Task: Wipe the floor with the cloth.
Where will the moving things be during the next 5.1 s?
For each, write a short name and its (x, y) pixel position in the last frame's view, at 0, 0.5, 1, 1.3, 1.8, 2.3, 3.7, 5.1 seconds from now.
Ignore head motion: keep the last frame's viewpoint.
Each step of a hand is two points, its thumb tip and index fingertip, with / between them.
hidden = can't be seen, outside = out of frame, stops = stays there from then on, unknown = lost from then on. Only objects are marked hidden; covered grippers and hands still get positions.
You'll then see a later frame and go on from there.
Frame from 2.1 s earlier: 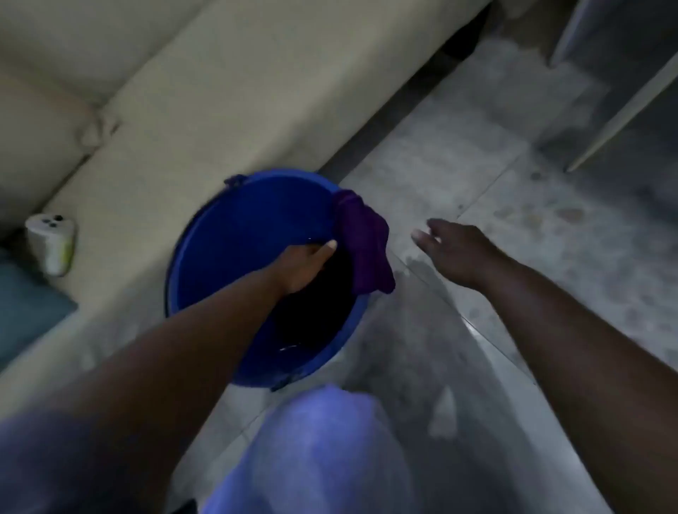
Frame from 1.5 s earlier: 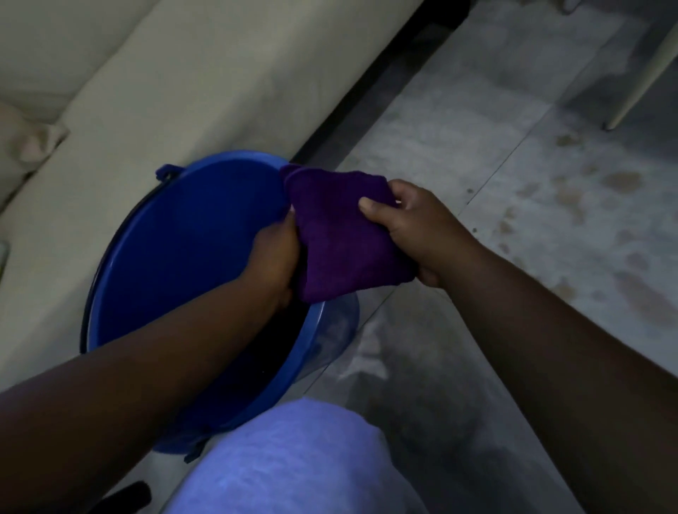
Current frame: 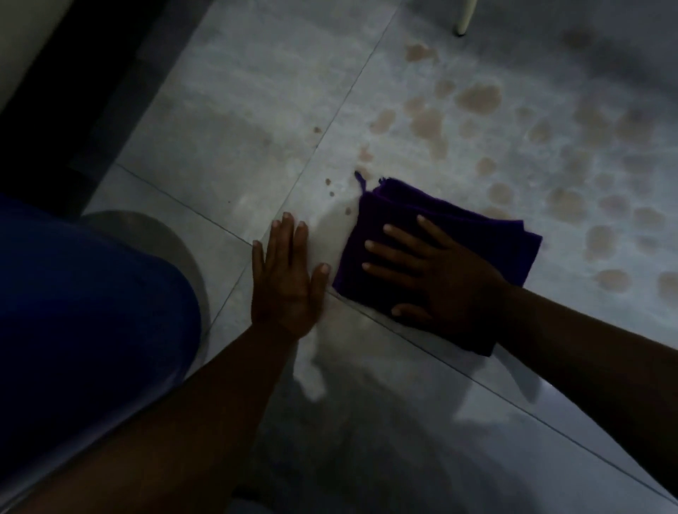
purple cloth: (434, 263) (362, 119) (500, 296) (549, 183) (419, 57) (525, 197) (610, 164) outside
left hand: (324, 262)/(301, 224) (323, 264)/(295, 224) (331, 229)/(308, 209) (378, 191)/(353, 157) (384, 187)/(355, 150) (380, 191)/(353, 155) (476, 153)/(447, 111) (643, 213)/(629, 156)
right hand: (394, 306)/(369, 264) (317, 152)/(306, 117) (465, 349)/(437, 301) (494, 217)/(482, 170) (366, 74)/(370, 33) (463, 216)/(473, 167) (539, 157)/(575, 116) outside

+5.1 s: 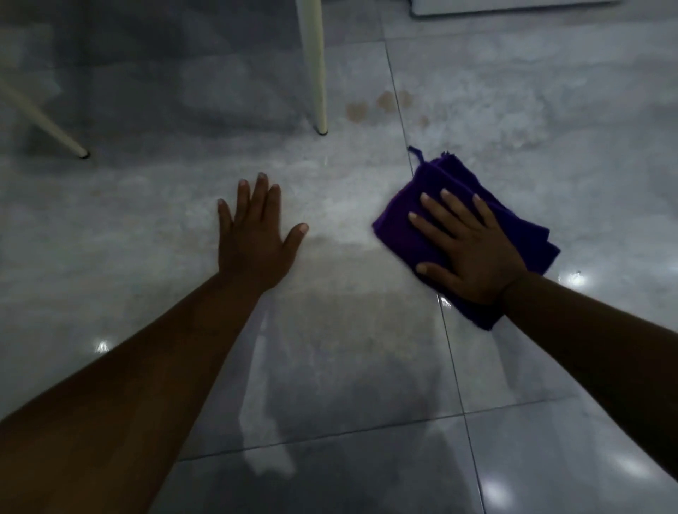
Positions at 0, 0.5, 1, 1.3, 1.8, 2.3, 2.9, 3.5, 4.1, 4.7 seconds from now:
purple cloth: (466, 238) (396, 122) (405, 91) (460, 141) (541, 345) (477, 117) (490, 109) (530, 319) (381, 226) (310, 265)
left hand: (302, 223)/(273, 186) (306, 213)/(277, 178) (305, 211)/(278, 177) (306, 212)/(278, 177) (310, 213)/(279, 176) (310, 214)/(280, 180) (309, 215)/(278, 179) (313, 217)/(279, 175) (149, 317)/(117, 280) (114, 341)/(67, 305)
right hand: (421, 264)/(414, 216) (351, 133)/(346, 99) (362, 92)/(368, 58) (417, 146)/(423, 111) (503, 384)/(481, 328) (435, 122)/(438, 89) (447, 97)/(472, 72) (478, 324)/(492, 276) (338, 252)/(333, 204) (282, 309)/(260, 263)

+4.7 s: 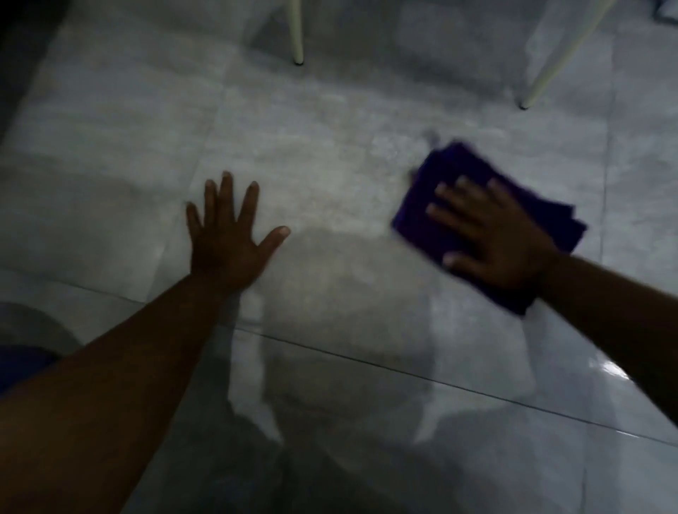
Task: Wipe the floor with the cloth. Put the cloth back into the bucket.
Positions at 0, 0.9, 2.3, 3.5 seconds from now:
purple cloth: (487, 225) (346, 178) (481, 280) hidden
left hand: (282, 230)/(252, 186) (183, 238)/(173, 209) (400, 235)/(384, 219) unknown
right hand: (442, 257)/(430, 209) (294, 201)/(298, 155) (434, 310)/(427, 251) unknown

